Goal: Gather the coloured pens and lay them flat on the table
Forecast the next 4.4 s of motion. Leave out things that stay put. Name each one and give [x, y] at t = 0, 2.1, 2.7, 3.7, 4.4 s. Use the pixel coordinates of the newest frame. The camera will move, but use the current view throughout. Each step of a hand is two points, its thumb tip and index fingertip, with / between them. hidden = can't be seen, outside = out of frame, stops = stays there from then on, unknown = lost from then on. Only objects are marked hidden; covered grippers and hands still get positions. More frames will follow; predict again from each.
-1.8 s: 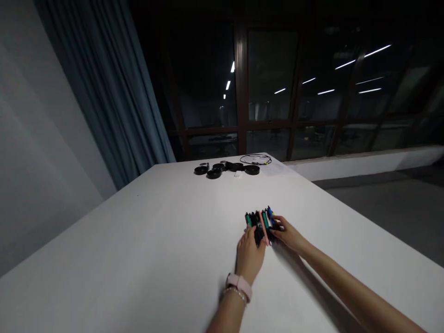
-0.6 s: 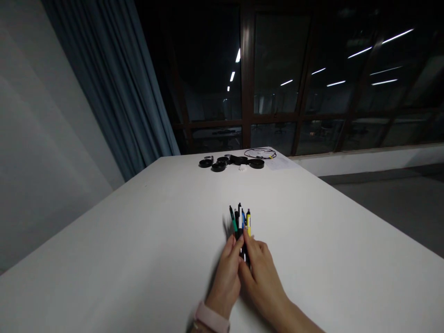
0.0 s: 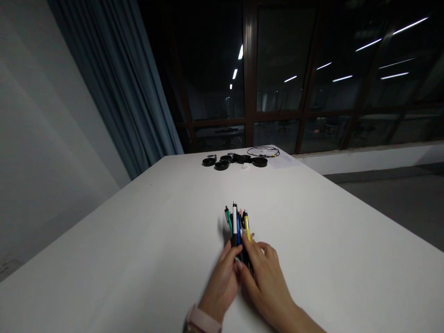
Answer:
bunch of coloured pens: [238, 231] [233, 242] [149, 235] [160, 242] [156, 244]
left hand: [244, 245]/[243, 230] [239, 246]/[238, 234] [144, 245]/[142, 228] [145, 243]/[150, 237] [134, 252]/[129, 254]

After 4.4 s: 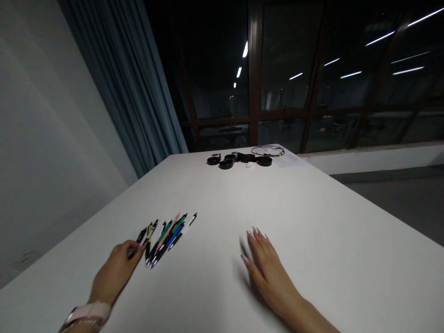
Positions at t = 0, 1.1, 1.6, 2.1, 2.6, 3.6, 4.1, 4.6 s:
left hand: [144, 245]/[139, 247] [158, 238]/[158, 225] [158, 242]/[165, 230] [181, 243]/[185, 225] [185, 233]/[186, 220] [175, 243]/[171, 226] [167, 251]/[168, 234] [156, 240]/[159, 228]

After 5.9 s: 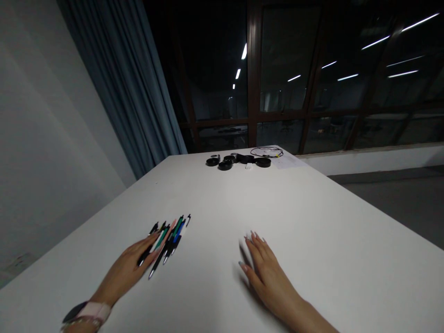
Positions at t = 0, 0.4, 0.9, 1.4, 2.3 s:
left hand: [157, 252]/[160, 234] [158, 251]/[161, 234] [151, 247]/[153, 232] [157, 264]/[160, 239] [171, 259]/[173, 232]

